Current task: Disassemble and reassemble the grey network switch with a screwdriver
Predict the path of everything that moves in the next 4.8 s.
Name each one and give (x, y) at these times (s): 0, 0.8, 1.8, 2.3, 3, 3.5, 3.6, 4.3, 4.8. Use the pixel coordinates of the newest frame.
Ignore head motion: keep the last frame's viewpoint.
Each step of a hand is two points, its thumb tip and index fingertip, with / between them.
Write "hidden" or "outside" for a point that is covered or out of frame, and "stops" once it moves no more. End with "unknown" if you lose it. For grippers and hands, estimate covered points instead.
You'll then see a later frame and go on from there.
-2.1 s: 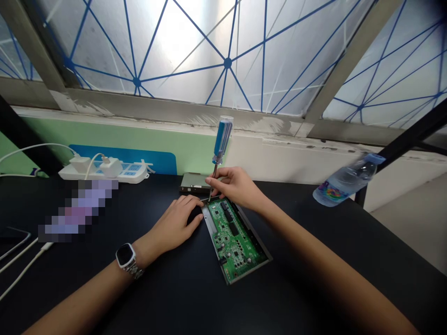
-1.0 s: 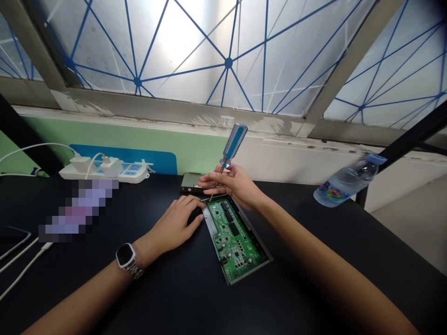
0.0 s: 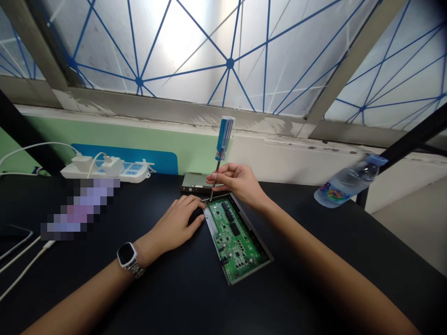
blue-handled screwdriver: (220, 158) (221, 159) (262, 198) (261, 199) (259, 198) (259, 199) (260, 197) (260, 198) (266, 196)
small silver screw: (210, 204) (210, 204) (212, 213) (210, 216) (210, 216) (209, 214) (209, 214) (209, 212) (179, 205)
left hand: (203, 215)/(206, 212) (204, 215)/(207, 212) (207, 219)/(209, 216) (207, 217)/(209, 218) (207, 217)/(208, 219) (206, 215)/(208, 218) (206, 216)/(207, 218) (205, 215)/(209, 218) (178, 206)/(179, 209)
right hand: (210, 175)/(218, 176) (213, 181)/(212, 181) (245, 197)/(254, 198) (245, 199)/(252, 200) (244, 198)/(248, 198) (244, 197)/(247, 199) (244, 198)/(247, 200) (245, 196)/(246, 202) (256, 189)/(258, 201)

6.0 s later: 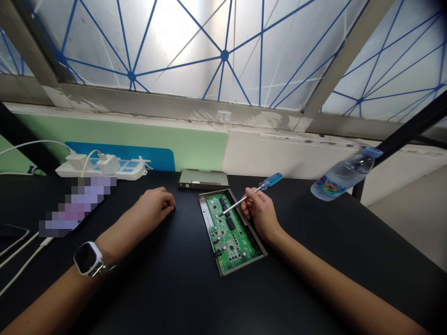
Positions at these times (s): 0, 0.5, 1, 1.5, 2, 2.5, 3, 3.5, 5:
blue-handled screwdriver: (254, 192) (248, 195) (239, 197) stops
green circuit board: (230, 231) (230, 231) (230, 231) (227, 231) (225, 231) (218, 225) (215, 201) (216, 200) (216, 183)
left hand: (172, 207)/(172, 210) (169, 207)/(171, 212) (173, 206)/(173, 211) (181, 209)/(181, 213) (202, 222)/(206, 193) (204, 204)/(205, 184) (204, 196)/(209, 191) (201, 194)/(200, 193) (189, 200)/(183, 201)
right hand: (245, 188)/(248, 200) (247, 201)/(258, 207) (242, 202)/(250, 207) (224, 220)/(237, 225) (226, 218)/(234, 225) (220, 208)/(229, 217) (213, 188)/(213, 197) (224, 190)/(226, 196) (238, 175)/(234, 198)

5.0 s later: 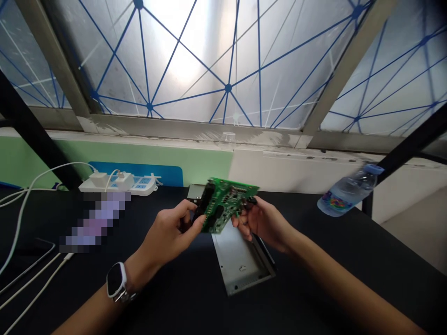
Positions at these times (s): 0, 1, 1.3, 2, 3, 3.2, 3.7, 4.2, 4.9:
green circuit board: (225, 204) (227, 235) (223, 237) (231, 231) (232, 236) (233, 242) (226, 239) (224, 240) (235, 221)
left hand: (200, 218)/(194, 219) (215, 226)/(217, 233) (214, 229)/(223, 221) (217, 225)/(215, 229) (210, 217)/(212, 223) (221, 228)/(214, 223) (219, 233)/(219, 206) (222, 243)/(218, 209) (214, 220)/(213, 202)
right hand: (244, 194)/(241, 216) (237, 284)/(229, 223) (227, 290)/(227, 222) (241, 248)/(237, 250) (251, 223)/(239, 223) (254, 234)/(242, 220) (233, 295)/(241, 223) (226, 300)/(234, 227) (249, 253)/(256, 203)

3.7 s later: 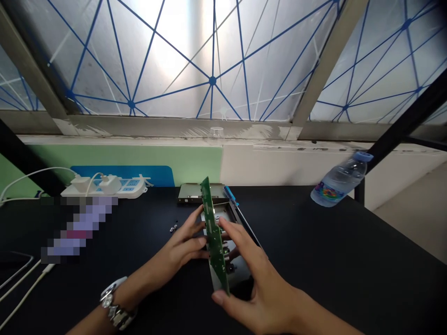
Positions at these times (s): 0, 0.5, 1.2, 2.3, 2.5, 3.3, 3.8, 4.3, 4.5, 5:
green circuit board: (214, 237) (212, 239) (223, 218) (220, 242) (221, 232) (222, 215) (222, 225) (223, 218) (221, 222) (213, 218)
left hand: (205, 232)/(207, 203) (207, 243)/(207, 207) (199, 219)/(201, 199) (212, 237)/(211, 210) (214, 234)/(209, 208) (210, 220)/(208, 206) (204, 218)/(207, 206) (204, 217)/(225, 234) (204, 226)/(228, 240) (215, 241)/(219, 217)
right hand: (220, 296)/(226, 220) (213, 303)/(218, 225) (237, 250)/(242, 198) (220, 277)/(215, 211) (222, 256)/(213, 206) (239, 224)/(213, 204) (229, 223)/(219, 209) (231, 222)/(222, 207) (226, 220)/(216, 207) (229, 209)/(218, 197)

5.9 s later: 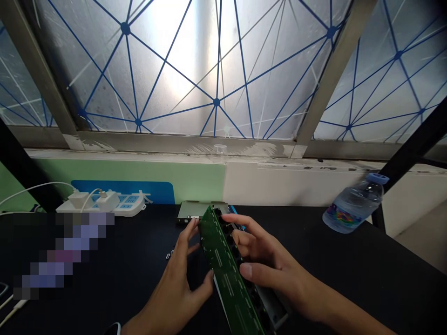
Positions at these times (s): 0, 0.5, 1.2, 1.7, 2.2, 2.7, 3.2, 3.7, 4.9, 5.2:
green circuit board: (229, 274) (249, 270) (220, 251) (225, 258) (216, 266) (213, 267) (209, 271) (207, 278) (200, 269) (203, 270)
left hand: (214, 270)/(195, 219) (214, 275)/(218, 245) (189, 246)/(190, 239) (231, 319)/(215, 235) outside/(224, 263) outside/(222, 264) (191, 300)/(219, 250) (216, 310)/(217, 248) (198, 286)/(210, 243) (200, 292)/(212, 246)
right hand: (240, 267)/(223, 218) (257, 229)/(232, 210) (235, 255)/(253, 262) (226, 275)/(246, 271) outside/(231, 287) outside/(232, 297) outside/(226, 308) outside/(222, 327) outside outside

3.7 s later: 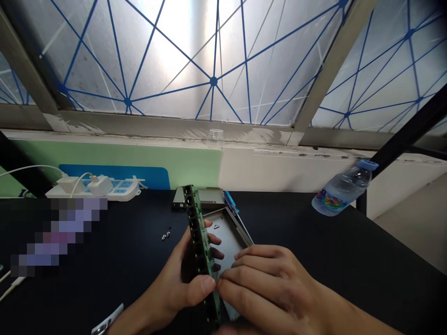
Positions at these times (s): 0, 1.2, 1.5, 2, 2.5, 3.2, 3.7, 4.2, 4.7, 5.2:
green circuit board: (200, 253) (194, 245) (197, 246) (187, 250) (196, 244) (212, 215) (212, 217) stops
grey metal switch base tray: (229, 245) (229, 245) (229, 245) (238, 262) (231, 250) (226, 249) stops
left hand: (208, 280)/(210, 227) (191, 260)/(204, 223) (193, 265)/(206, 226) (167, 243)/(206, 224) (183, 240)/(212, 228) (215, 219)/(221, 220) (217, 223)/(220, 222) (216, 226)/(218, 224) (216, 226)/(218, 223) (219, 228)/(219, 222)
right hand: outside/(213, 293) (211, 322)/(216, 321) (210, 321)/(219, 322) (235, 229)/(234, 209) (233, 219)/(229, 202) (225, 265)/(231, 273) (222, 269)/(230, 269) (223, 289)/(227, 278) (226, 278)/(230, 289) (224, 277)/(225, 279)

